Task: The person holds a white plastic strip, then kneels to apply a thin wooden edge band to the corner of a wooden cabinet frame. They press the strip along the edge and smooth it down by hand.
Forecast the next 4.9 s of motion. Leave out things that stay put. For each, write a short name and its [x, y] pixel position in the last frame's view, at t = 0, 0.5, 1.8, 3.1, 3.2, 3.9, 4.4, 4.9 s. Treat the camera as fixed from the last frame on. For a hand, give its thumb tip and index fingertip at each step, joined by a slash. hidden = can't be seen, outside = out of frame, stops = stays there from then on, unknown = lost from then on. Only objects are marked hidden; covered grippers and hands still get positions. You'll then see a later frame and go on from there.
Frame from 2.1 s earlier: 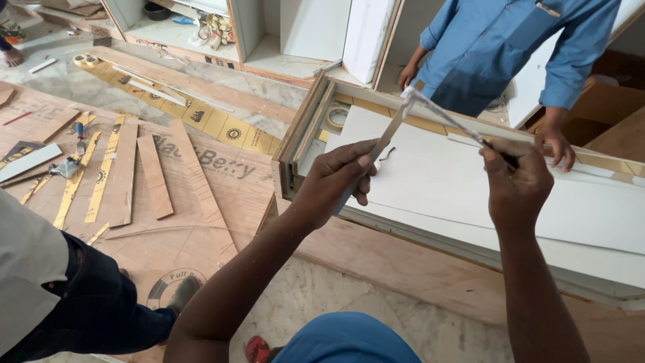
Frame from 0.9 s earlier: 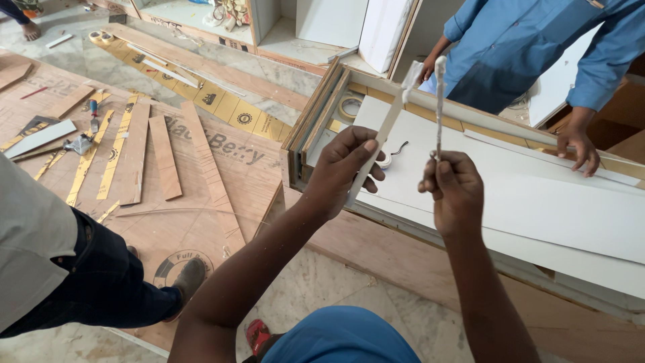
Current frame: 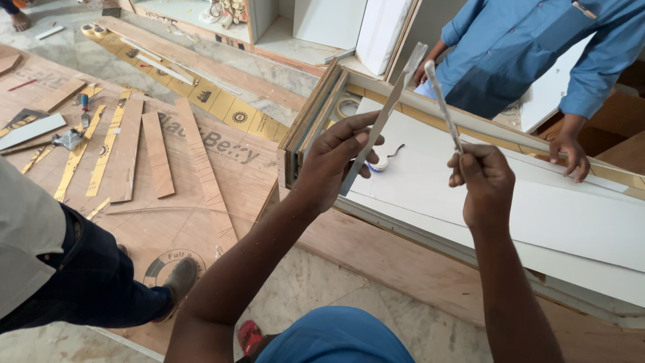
thin gold edge band strip: [384, 118] [387, 120] [398, 100] [388, 96] [388, 98] [415, 85] [401, 71] [407, 72]
glue-coated applicator stick: [445, 114] [433, 114] [430, 122] [415, 130] [410, 137] [409, 137] [396, 148] [410, 138]
left hand: [363, 136]/[379, 117] [369, 138]/[383, 118] [371, 137]/[379, 119] [346, 138]/[361, 129] [349, 138]/[364, 128] [366, 136]/[383, 131] [357, 124]/[365, 124] [364, 127]/[371, 123]
right hand: [465, 157]/[461, 155] [454, 154]/[448, 152] [450, 164]/[445, 161] [437, 172]/[433, 170] [432, 177]/[428, 175] [423, 175]/[420, 172] [419, 187]/[417, 183] [432, 175]/[428, 172]

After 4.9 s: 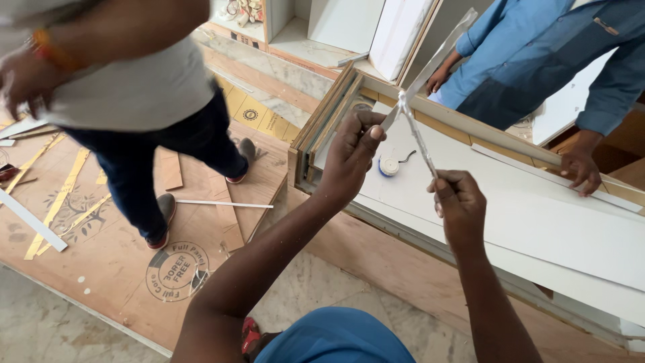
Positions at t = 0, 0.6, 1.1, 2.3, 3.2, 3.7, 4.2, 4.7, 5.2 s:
thin gold edge band strip: [422, 77] [425, 78] [403, 63] [380, 106] [353, 94] [347, 85] [359, 74] [353, 66] [352, 67]
glue-coated applicator stick: [420, 143] [416, 147] [467, 126] [445, 138] [382, 169] [388, 176] [392, 142] [383, 176] [387, 163]
left hand: [377, 129]/[383, 125] [376, 136]/[391, 126] [383, 145]/[396, 131] [368, 112]/[379, 102] [341, 91]/[358, 85] [336, 81]/[352, 74] [348, 66]/[367, 60] [341, 56]/[360, 48] [341, 61]/[361, 53]
right hand: [440, 181]/[436, 177] [434, 185]/[430, 181] [438, 173]/[420, 169] [393, 186]/[386, 196] [394, 194]/[382, 183] [405, 197]/[403, 184] [416, 166]/[410, 153] [413, 191]/[402, 177] [416, 183]/[407, 168]

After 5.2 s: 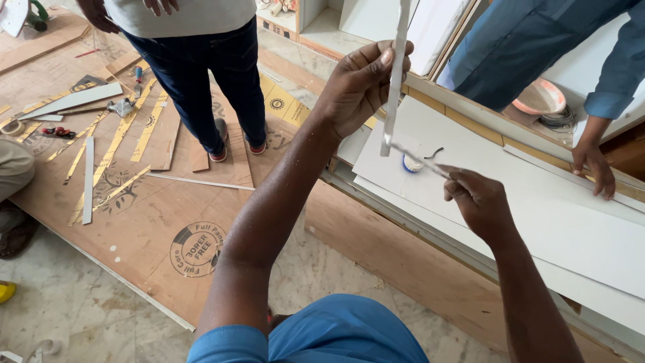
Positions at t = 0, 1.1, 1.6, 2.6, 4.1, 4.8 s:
thin gold edge band strip: [398, 61] [406, 91] [416, 116] [391, 127] [226, 162] outside
glue-coated applicator stick: [421, 161] [477, 123] [460, 116] [486, 100] [291, 124] [158, 213]
left hand: [388, 54]/[408, 47] [395, 88]/[411, 88] [409, 108]/[418, 114] [384, 120]/[395, 125] [229, 165]/[225, 160] [12, 362]/[2, 360]
right hand: [449, 184]/[441, 167] [479, 157]/[481, 145] [479, 138]/[487, 121] [479, 152]/[467, 134] [308, 152]/[308, 144] [190, 237]/[192, 228]

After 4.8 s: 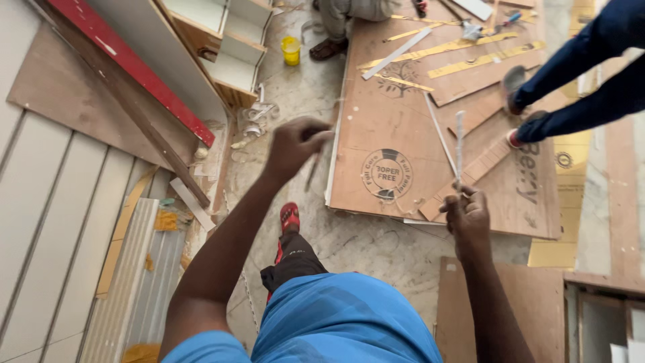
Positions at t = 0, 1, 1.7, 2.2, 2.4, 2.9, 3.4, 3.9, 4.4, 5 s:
thin gold edge band strip: [321, 151] [411, 154] [488, 180] [606, 234] [633, 261] outside outside outside outside outside
glue-coated applicator stick: [460, 151] [515, 81] hidden hidden hidden hidden hidden hidden hidden hidden
left hand: [329, 132]/[327, 125] [411, 164]/[408, 149] [486, 189]/[482, 175] [596, 228]/[610, 224] [619, 254]/[641, 255] [644, 354]/outside outside outside outside outside
right hand: [453, 191]/[455, 184] [505, 100]/[498, 110] [482, 235]/[476, 233] [637, 330]/[642, 332] outside outside outside outside outside outside

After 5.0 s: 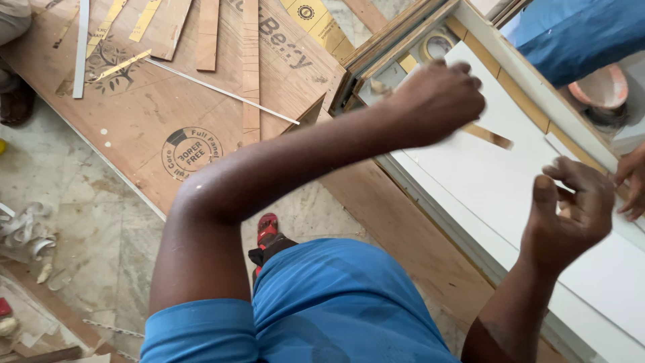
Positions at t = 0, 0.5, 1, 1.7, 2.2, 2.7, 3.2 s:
thin gold edge band strip: [466, 127] [377, 61] [349, 60] [361, 101] [366, 119] [362, 120] [379, 101]
left hand: [456, 107]/[454, 107] [389, 81]/[377, 80] [359, 73]/[351, 77] [349, 84]/[347, 82] unknown
right hand: [537, 178]/[553, 170] [407, 168]/[413, 166] [371, 169]/[373, 172] [367, 133]/[370, 133] [372, 120]/[371, 121] [363, 126]/[364, 123] [362, 127]/[364, 125]

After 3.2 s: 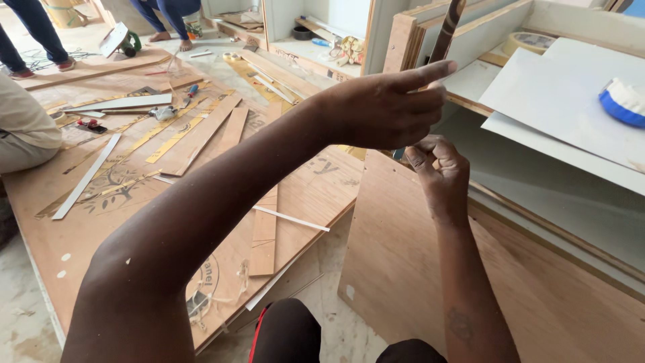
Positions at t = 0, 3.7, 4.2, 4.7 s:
thin gold edge band strip: [431, 69] hidden hidden [413, 116]

